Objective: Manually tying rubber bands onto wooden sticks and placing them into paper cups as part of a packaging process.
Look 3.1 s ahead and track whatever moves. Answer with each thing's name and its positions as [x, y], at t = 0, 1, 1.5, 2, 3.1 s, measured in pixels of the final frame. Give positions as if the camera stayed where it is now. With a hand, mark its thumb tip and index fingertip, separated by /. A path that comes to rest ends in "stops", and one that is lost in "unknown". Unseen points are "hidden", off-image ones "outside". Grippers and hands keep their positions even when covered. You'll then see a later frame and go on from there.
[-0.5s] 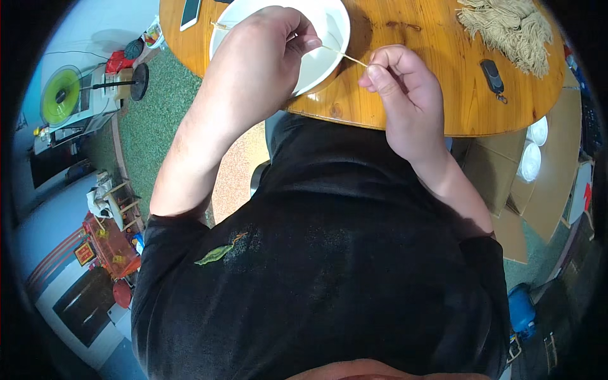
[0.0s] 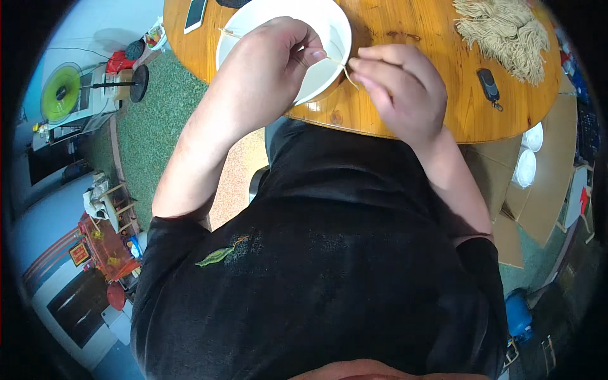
beige string: [338, 63] [337, 53] [346, 64] [361, 76] [364, 62]
white paper tub: [284, 47] [292, 90] [280, 82] [275, 83] [284, 69]
left hand: [319, 53]/[311, 54] [321, 56]/[316, 45] [362, 55]/[359, 36] [372, 56]/[373, 34] [352, 78]/[343, 74]
right hand: [364, 70]/[357, 59] [366, 54]/[363, 47] [359, 65]/[351, 60] [357, 85]/[343, 84] [381, 67]/[357, 63]

